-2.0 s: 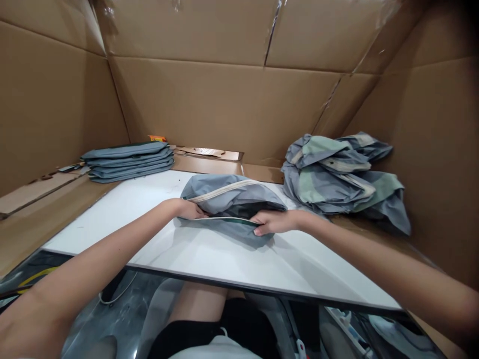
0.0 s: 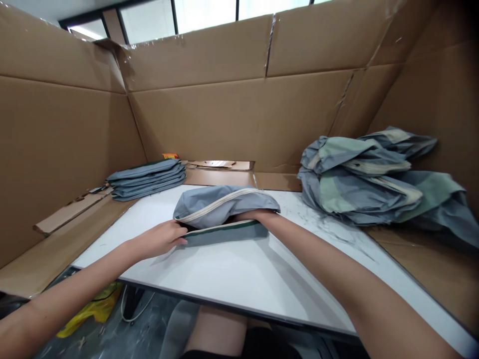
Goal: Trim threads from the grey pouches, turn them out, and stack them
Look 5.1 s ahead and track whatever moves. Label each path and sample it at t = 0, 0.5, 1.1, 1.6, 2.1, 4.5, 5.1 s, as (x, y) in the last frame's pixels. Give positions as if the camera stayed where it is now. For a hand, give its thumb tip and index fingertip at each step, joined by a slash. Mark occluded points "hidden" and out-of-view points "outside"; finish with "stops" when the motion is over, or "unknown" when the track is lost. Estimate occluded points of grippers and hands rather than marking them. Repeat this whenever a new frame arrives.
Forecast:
grey zip pouch with dark green trim: (225, 212) (220, 206) (242, 206) (246, 214) (249, 214) (211, 243) (217, 257)
left hand: (187, 238)/(179, 244) (200, 248)/(209, 243) (234, 209)/(241, 202) (244, 230)/(249, 217) (210, 214)/(226, 211) (206, 183)/(218, 181) (245, 181)/(228, 190)

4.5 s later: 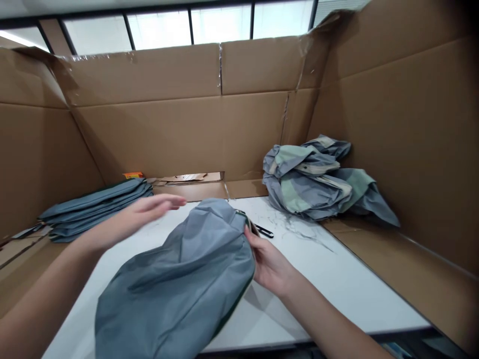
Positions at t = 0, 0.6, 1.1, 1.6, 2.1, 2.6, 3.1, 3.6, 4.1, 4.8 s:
grey zip pouch with dark green trim: (180, 282) (185, 302) (161, 308) (172, 312) (187, 302) (197, 227) (191, 227) (201, 224) (195, 227) (204, 227)
left hand: (167, 210)/(183, 204) (210, 201)/(195, 213) (191, 214)/(186, 225) (202, 222)/(195, 227) (209, 205)/(201, 212) (156, 210)/(154, 207) (154, 229)/(155, 222) (150, 232)/(150, 239) (154, 233)/(155, 228) (181, 232)/(176, 232)
right hand: (240, 228)/(233, 227) (253, 240)/(219, 255) (246, 271)/(231, 255) (252, 251)/(239, 263) (266, 241)/(244, 257) (237, 281)/(238, 246) (230, 228)/(221, 229) (245, 214)/(237, 218) (226, 237)/(223, 226) (245, 220)/(233, 224)

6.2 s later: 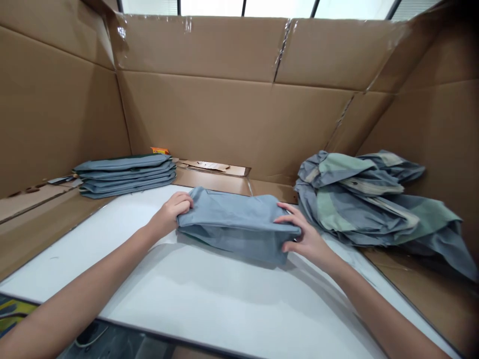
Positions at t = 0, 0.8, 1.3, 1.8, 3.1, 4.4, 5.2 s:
grey zip pouch with dark green trim: (236, 225) (236, 219) (240, 229) (238, 230) (236, 217) (244, 220) (242, 218)
left hand: (187, 208)/(187, 217) (181, 217)/(196, 214) (198, 226)/(203, 226) (215, 241)/(225, 252) (223, 225)/(213, 223) (224, 226)/(223, 230) (227, 236)/(234, 238)
right hand: (275, 241)/(275, 225) (283, 229)/(279, 228) (284, 241)/(281, 233) (292, 235)/(282, 236) (279, 231)/(273, 235) (262, 238)/(265, 237) (285, 242)/(273, 238)

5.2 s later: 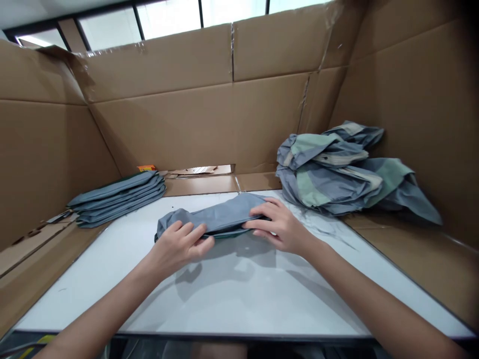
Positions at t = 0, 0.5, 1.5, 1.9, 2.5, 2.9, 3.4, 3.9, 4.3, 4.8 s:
grey zip pouch with dark green trim: (215, 218) (208, 220) (211, 222) (211, 228) (212, 236) (199, 233) (193, 226) (198, 227) (179, 239) (186, 238)
left hand: (202, 237)/(209, 237) (200, 236)/(203, 236) (212, 243)/(208, 231) (204, 233)/(201, 233) (195, 222)/(198, 218) (225, 225)/(226, 220) (218, 221)/(224, 216) (225, 220)/(224, 222) (222, 220)/(220, 226) (214, 221)/(216, 227)
right hand: (254, 230)/(246, 229) (244, 234)/(235, 230) (248, 223)/(250, 224) (251, 243)/(232, 233) (269, 227)/(275, 231) (252, 238)/(252, 231) (249, 228)/(245, 226) (249, 249)/(243, 234) (245, 236)/(236, 239) (237, 242)/(246, 239)

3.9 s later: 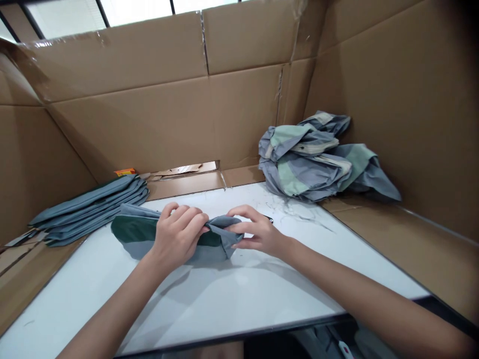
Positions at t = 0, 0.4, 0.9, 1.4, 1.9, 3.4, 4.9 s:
grey zip pouch with dark green trim: (177, 233) (155, 250) (160, 249) (155, 252) (150, 252) (145, 258) (186, 264)
left hand: (204, 223)/(205, 224) (201, 223)/(201, 229) (190, 226)/(194, 232) (191, 216)/(191, 220) (189, 214)/(187, 221) (195, 225)/(187, 226) (169, 243)/(158, 243)
right hand: (232, 248)/(225, 233) (227, 236)/(219, 240) (218, 244)/(227, 239) (229, 240)/(222, 242) (214, 234)/(221, 231) (223, 231)/(222, 220) (221, 213)/(213, 221)

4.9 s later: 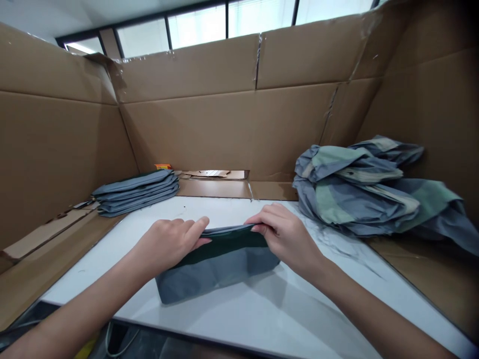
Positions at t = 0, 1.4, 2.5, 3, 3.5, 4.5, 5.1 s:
grey zip pouch with dark green trim: (218, 259) (238, 218) (231, 240) (229, 230) (221, 226) (234, 229) (244, 234)
left hand: (206, 236)/(196, 233) (200, 234)/(206, 223) (204, 251)/(203, 247) (205, 245)/(208, 244) (209, 245)/(213, 245) (194, 243)/(202, 245) (198, 243)/(205, 241)
right hand: (257, 221)/(247, 227) (266, 235)/(255, 233) (237, 238)/(239, 237) (224, 245)/(219, 239) (242, 238)/(236, 245) (238, 245)/(221, 240) (251, 244)/(250, 242)

